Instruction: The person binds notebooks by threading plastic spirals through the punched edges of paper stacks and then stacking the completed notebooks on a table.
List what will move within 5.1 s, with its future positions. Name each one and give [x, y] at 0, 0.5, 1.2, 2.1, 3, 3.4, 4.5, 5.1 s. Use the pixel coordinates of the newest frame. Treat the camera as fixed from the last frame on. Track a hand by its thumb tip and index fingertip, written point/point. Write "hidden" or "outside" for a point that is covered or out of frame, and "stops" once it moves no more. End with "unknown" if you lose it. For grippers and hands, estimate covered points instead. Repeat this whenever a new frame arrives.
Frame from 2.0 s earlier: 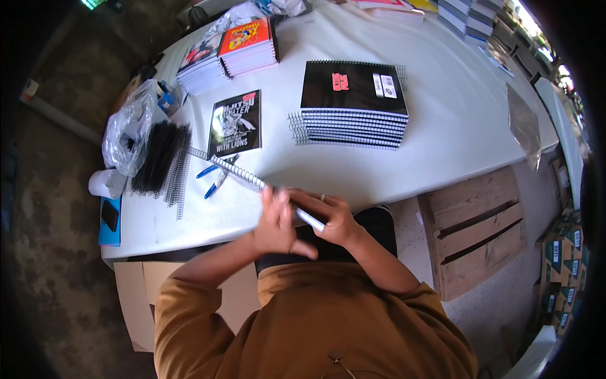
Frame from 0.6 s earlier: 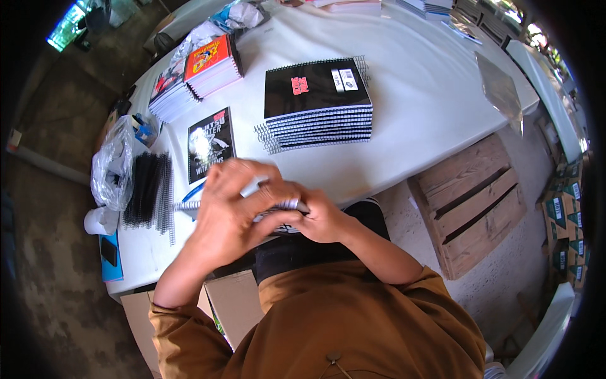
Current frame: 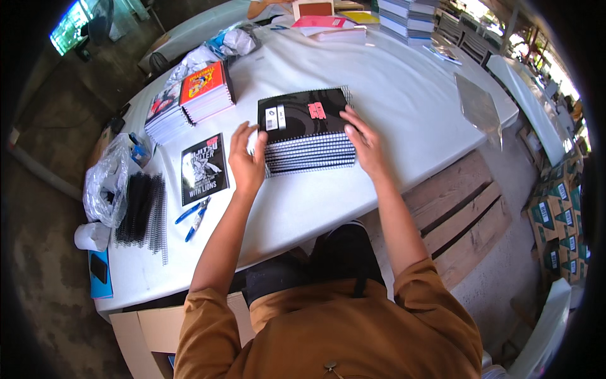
black jiu-jitsu notebook: [205, 169] [203, 165] [212, 163] [251, 206] [236, 209] [234, 214] [242, 215] [243, 217]
black plastic spiral coil: hidden hidden hidden hidden [176, 225] [181, 227] [181, 228] [190, 207]
left hand: [263, 134]/[255, 127] [215, 163]/[214, 150] [213, 176]/[204, 175] [241, 224]/[234, 207] [186, 205]/[194, 209] [200, 201]/[202, 216] [205, 197]/[207, 207] [210, 204]/[209, 196]
right hand: [342, 135]/[335, 125] [355, 129]/[361, 114] [308, 200]/[305, 184] [290, 204]/[290, 190] [293, 198]/[285, 185] [293, 205]/[284, 192] [303, 210]/[286, 199] [299, 210]/[289, 197]

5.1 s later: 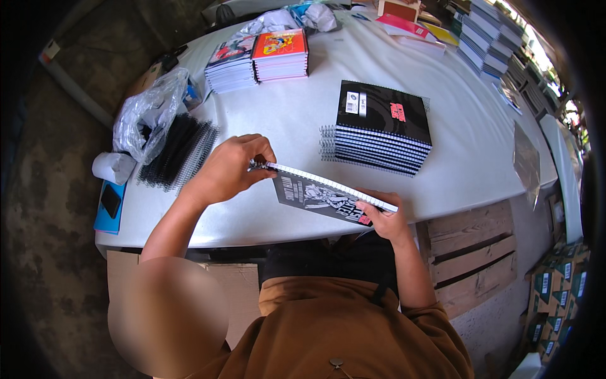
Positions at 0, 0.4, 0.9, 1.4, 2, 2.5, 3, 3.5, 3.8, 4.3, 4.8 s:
black jiu-jitsu notebook: [327, 197] [327, 198] [318, 207] [309, 218] [317, 223] [310, 202] [307, 203] [324, 203] [321, 199] [304, 199] [307, 201]
black plastic spiral coil: [248, 166] [258, 165] [248, 171] [242, 188] [265, 202] [260, 185] [282, 185] [301, 177] [298, 179] [301, 185] [291, 192]
left hand: [272, 169]/[272, 161] [263, 178]/[263, 160] [290, 212]/[266, 159] [301, 251]/[278, 204] [319, 222]/[303, 208] [310, 260]/[305, 224] [338, 270]/[323, 218] [351, 233]/[338, 192] [358, 221]/[331, 189] [356, 230]/[358, 189] [336, 217]/[339, 192]
right hand: [359, 203]/[354, 188] [356, 211]/[349, 194] [344, 219]/[341, 199] [333, 232]/[329, 211] [332, 235]/[329, 215] [325, 229]/[323, 209] [320, 236]/[317, 210] [326, 226]/[321, 204] [321, 219]/[314, 199] [326, 221]/[322, 201] [325, 211]/[321, 190]

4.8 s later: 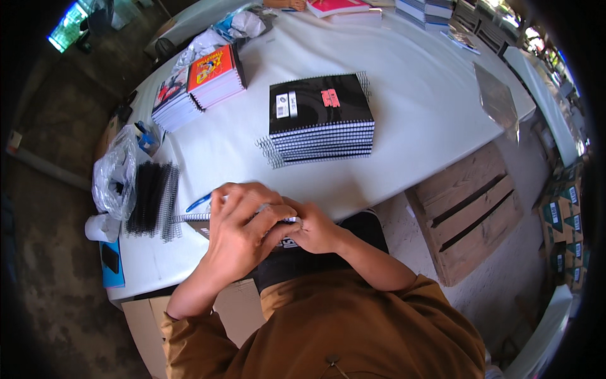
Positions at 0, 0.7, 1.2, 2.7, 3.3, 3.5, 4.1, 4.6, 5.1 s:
black jiu-jitsu notebook: [241, 226] [319, 96] [320, 99] [312, 99] stops
black plastic spiral coil: [237, 217] [318, 70] [322, 70] hidden hidden hidden hidden hidden hidden
cardboard box with flaps: [159, 332] [159, 332] [159, 332] [157, 357] [155, 332] [152, 334] [153, 335] [155, 331] [162, 330]
stack of green soccer notebooks: hidden hidden hidden [190, 328] [223, 311] [223, 311] [218, 312] [213, 313] [221, 315]
left hand: [283, 228]/[275, 205] [305, 115]/[293, 101] [257, 120]/[262, 130] [187, 313]/[192, 297] [211, 315]/[215, 312] [215, 314]/[216, 308] [216, 319]/[212, 314] [215, 324]/[204, 316] [217, 319]/[217, 311]
right hand: [277, 223]/[267, 205] [376, 110]/[372, 100] [367, 124]/[369, 111] [185, 285]/[176, 288] [189, 294]/[183, 294] stops

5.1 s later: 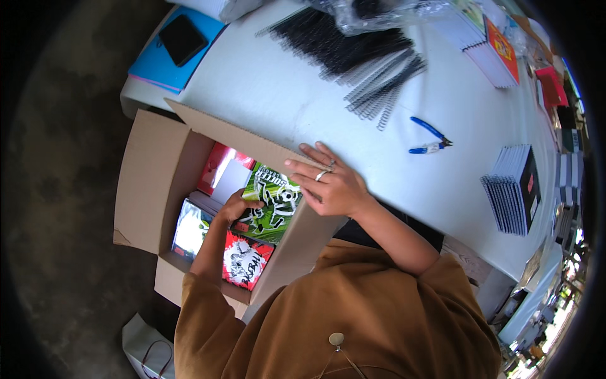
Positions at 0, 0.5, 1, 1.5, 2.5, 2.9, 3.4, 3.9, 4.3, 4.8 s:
cardboard box with flaps: [227, 213] [243, 228] [243, 252] [243, 252] [232, 227] [229, 222] stops
stack of green soccer notebooks: [270, 204] [204, 238] [351, 235] [483, 109] [477, 112] stops
stack of green soccer notebooks: hidden [293, 233] [293, 233] [293, 233] [293, 233] [270, 197] hidden hidden hidden hidden
left hand: [262, 207]/[260, 193] [183, 264]/[185, 236] [309, 238]/[308, 213] [478, 93]/[464, 92] [215, 219]/[223, 211] [252, 191]/[242, 194] [261, 196]/[251, 196] [260, 200]/[250, 198] [256, 200]/[245, 195] [248, 205]/[238, 198]
right hand: [307, 186]/[295, 177] [296, 204]/[288, 179] [441, 257]/[395, 194] [489, 215]/[493, 195] [326, 245]/[309, 228] [348, 151]/[342, 120] [334, 178]/[313, 145] [332, 175]/[314, 146] [331, 180]/[317, 151] [370, 217]/[364, 193]

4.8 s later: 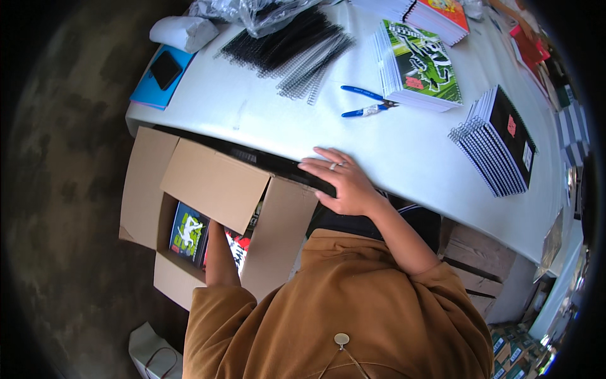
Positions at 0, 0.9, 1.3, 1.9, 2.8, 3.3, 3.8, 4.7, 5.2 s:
stack of green soccer notebooks: hidden [339, 30] [419, 50] [444, 61] stops
green soccer notebook: hidden hidden hidden [446, 115] [437, 163] [453, 173] [457, 172] [456, 171] [454, 176]
black plastic spiral coil: hidden hidden hidden hidden hidden [314, 48] [367, 107] [385, 130] [413, 116]
left hand: [236, 208]/[228, 203] [214, 63]/[235, 42] [403, 43]/[377, 50] [422, 161]/[430, 154] [407, 156]/[414, 139] [327, 54]/[308, 44] [396, 95]/[391, 92] [423, 100]/[409, 122] [425, 131]/[432, 116]
right hand: [320, 191]/[303, 165] [395, 214]/[393, 188] [459, 226]/[470, 204] [444, 171]/[445, 148] [456, 191]/[457, 181] [468, 190]/[470, 176] [474, 191]/[477, 176] stops

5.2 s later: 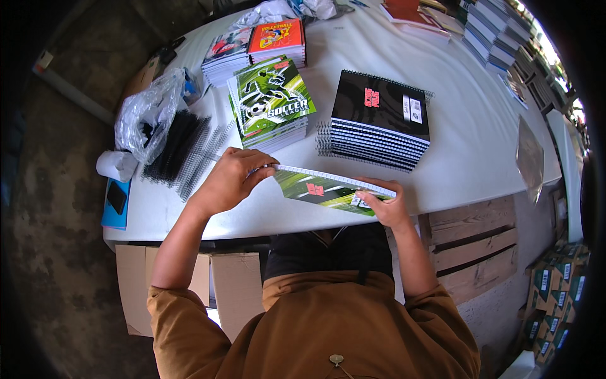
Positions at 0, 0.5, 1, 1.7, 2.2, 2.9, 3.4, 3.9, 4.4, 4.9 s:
green soccer notebook: [329, 191] [324, 201] [302, 211] [309, 213] [301, 215] [295, 204] [309, 203] [285, 201] [356, 185] [390, 106]
black plastic spiral coil: [248, 172] [260, 179] [241, 183] [258, 188] [260, 188] [278, 189] [293, 182] [296, 183] [371, 165] [380, 130]
left hand: [268, 176]/[266, 160] [263, 179]/[263, 161] [272, 202]/[210, 163] [310, 255]/[294, 219] [308, 250]/[291, 204] [332, 283]/[327, 230] [344, 232]/[308, 162] [346, 225]/[347, 198] [336, 164]/[335, 135] [315, 106]/[311, 84]
right hand: [360, 195]/[355, 181] [352, 205]/[342, 189] [333, 220]/[327, 203] [333, 225]/[330, 207] [321, 230]/[318, 211] [316, 222]/[315, 200] [316, 218]/[316, 192] [323, 214]/[321, 198] [388, 185]/[396, 168] [420, 155]/[429, 128]

